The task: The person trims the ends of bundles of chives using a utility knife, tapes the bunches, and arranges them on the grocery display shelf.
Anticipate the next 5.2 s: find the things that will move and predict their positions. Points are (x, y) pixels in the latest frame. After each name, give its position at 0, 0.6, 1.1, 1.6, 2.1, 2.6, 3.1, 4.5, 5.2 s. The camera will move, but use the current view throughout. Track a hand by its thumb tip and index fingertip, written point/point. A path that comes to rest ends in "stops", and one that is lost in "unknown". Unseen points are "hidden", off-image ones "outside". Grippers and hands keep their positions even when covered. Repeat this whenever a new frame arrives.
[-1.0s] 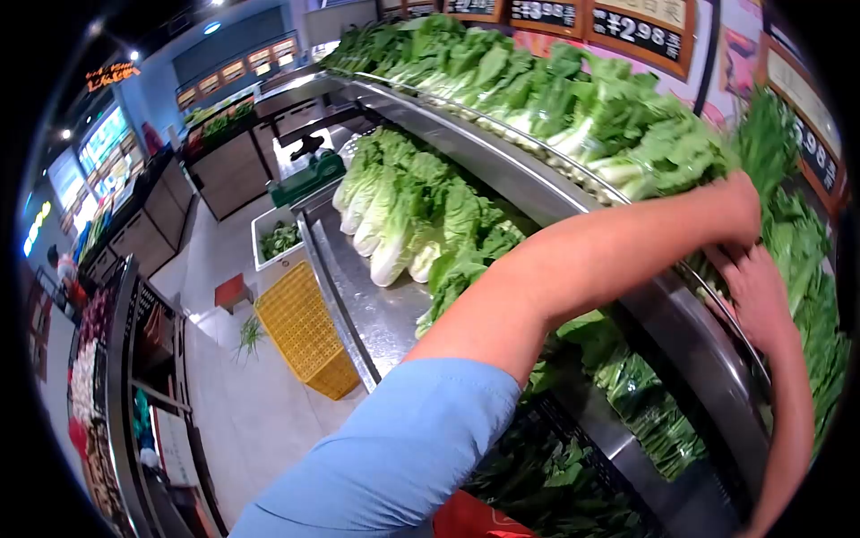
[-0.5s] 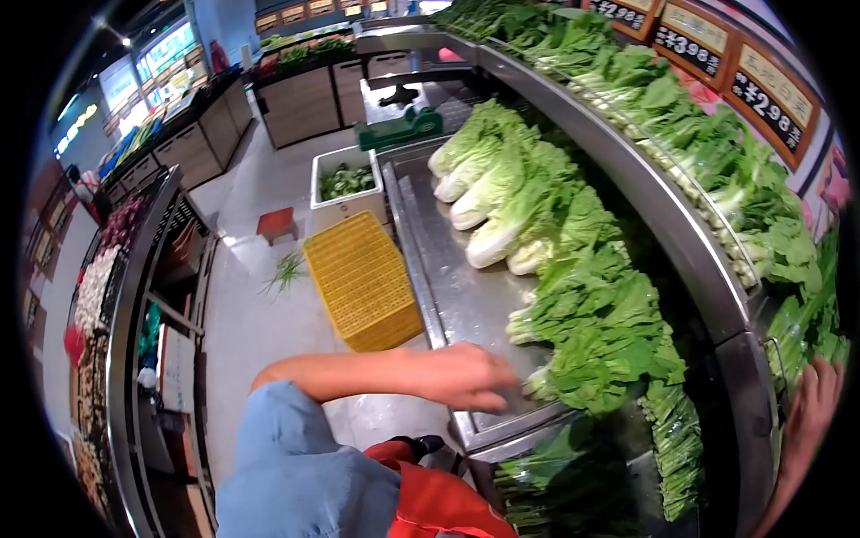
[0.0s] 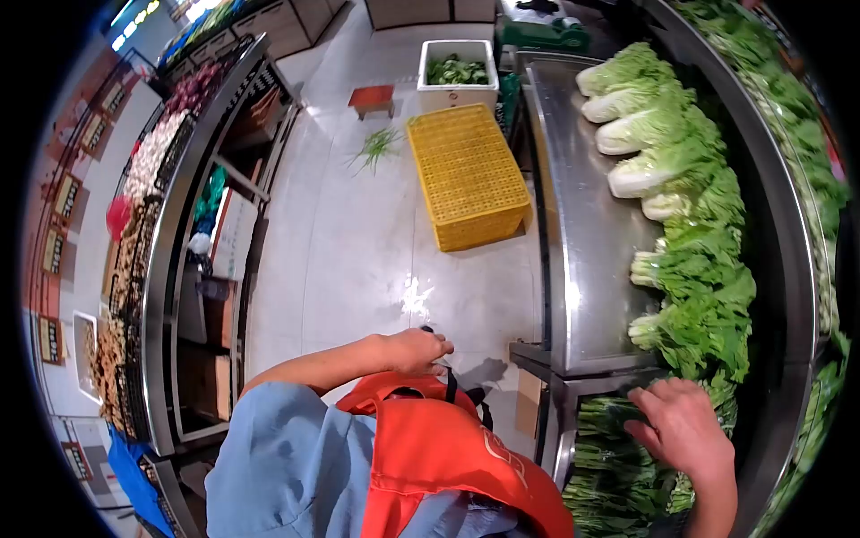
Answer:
left hand: (440, 374)/(444, 353) (267, 248)/(266, 242) (259, 226)/(260, 231) (258, 145)/(259, 150) (285, 132)/(284, 138) (284, 99)/(282, 103) (281, 83)/(280, 87) unknown
right hand: (638, 423)/(643, 397) (380, 275)/(388, 275) (365, 161)/(371, 164) (401, 111)/(411, 113) (392, 113)/(403, 107) (365, 109)/(368, 113) (325, 69)/(329, 71) unknown

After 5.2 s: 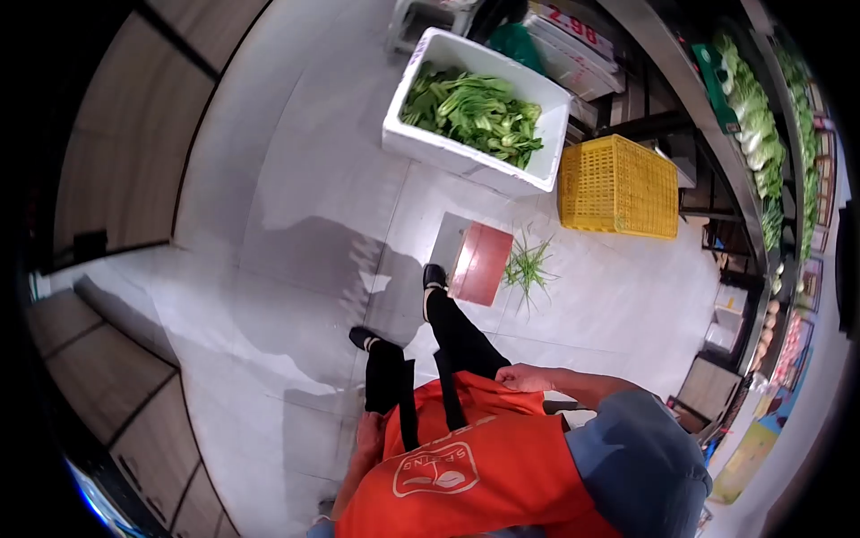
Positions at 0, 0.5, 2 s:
left hand: (385, 418)/(382, 418) (425, 271)/(417, 273) (450, 183)/(435, 188)
right hand: (502, 389)/(500, 389) (512, 322)/(508, 329) (584, 232)/(575, 239)

